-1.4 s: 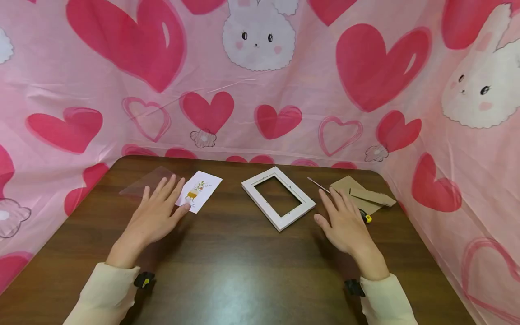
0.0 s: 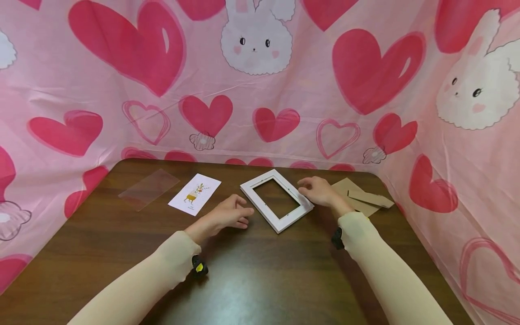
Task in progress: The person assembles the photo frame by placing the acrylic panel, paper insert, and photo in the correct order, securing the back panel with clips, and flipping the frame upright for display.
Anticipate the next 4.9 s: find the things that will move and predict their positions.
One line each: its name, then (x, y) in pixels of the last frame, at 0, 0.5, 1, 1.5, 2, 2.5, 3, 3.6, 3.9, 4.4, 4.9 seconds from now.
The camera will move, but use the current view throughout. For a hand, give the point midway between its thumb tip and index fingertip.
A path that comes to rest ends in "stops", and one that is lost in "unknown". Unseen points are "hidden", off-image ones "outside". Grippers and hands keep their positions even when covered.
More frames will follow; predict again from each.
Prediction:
white photo frame: (277, 200) (277, 200) (276, 199) (276, 201) (273, 203) (271, 204) (268, 207) (263, 212) (261, 213) (259, 216) (257, 219)
left hand: (248, 209) (257, 212) (263, 214) (260, 213) (255, 210) (250, 210) (246, 211) (240, 216) (238, 217) (235, 220) (233, 223)
right hand: (300, 186) (297, 189) (295, 190) (294, 194) (291, 197) (288, 199) (286, 204) (282, 209) (281, 212) (277, 215) (277, 218)

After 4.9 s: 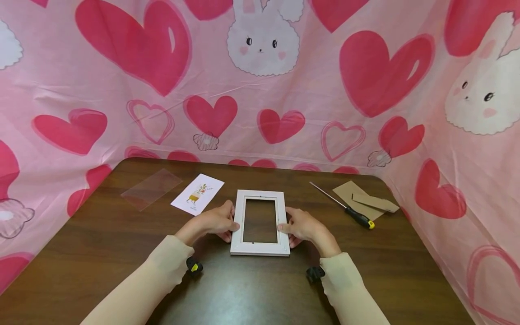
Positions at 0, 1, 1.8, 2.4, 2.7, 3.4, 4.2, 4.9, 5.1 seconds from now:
left hand: (236, 225) (232, 219) (184, 172) (153, 178) (146, 184) (144, 190) unknown

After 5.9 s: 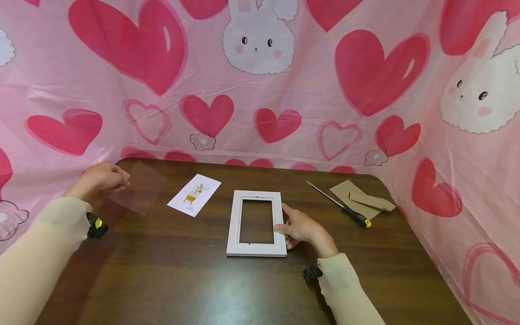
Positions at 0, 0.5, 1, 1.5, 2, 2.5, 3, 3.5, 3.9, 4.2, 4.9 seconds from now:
clear acrylic panel: (139, 188) (154, 182) (182, 184) (206, 190) (224, 197) (239, 206) (251, 212) (255, 218) stops
left hand: (122, 182) (141, 173) (170, 176) (193, 186) (211, 195) (226, 204) (236, 208) (241, 212) stops

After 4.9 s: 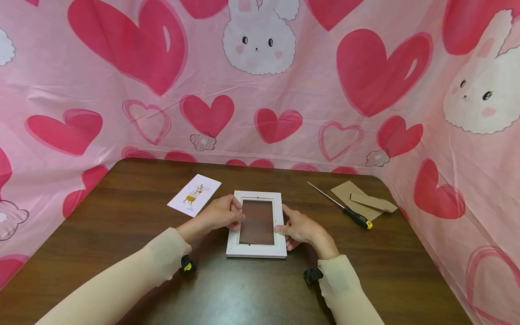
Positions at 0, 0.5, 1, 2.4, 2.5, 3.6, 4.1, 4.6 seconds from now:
left hand: (241, 215) (243, 210) (246, 213) (245, 220) (245, 219) (240, 204) (219, 190) (207, 195)

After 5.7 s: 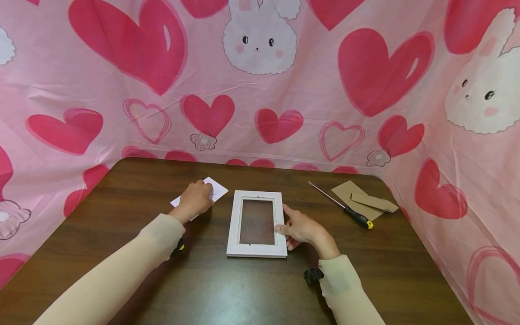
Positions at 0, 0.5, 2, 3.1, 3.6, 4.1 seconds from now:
deer picture card: (200, 198) (201, 197) (201, 181) (225, 191) (235, 206) (241, 214)
left hand: (210, 199) (210, 198) (202, 177) (215, 178) (226, 195) (230, 205)

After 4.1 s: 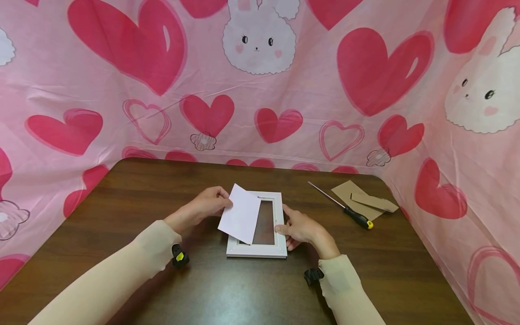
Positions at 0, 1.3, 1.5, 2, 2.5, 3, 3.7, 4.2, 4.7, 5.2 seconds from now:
deer picture card: (241, 214) (250, 218) (251, 218) (253, 219) (253, 220) stops
left hand: (230, 205) (236, 211) (237, 212) (239, 210) (242, 207) (244, 207) (243, 205) (247, 209) stops

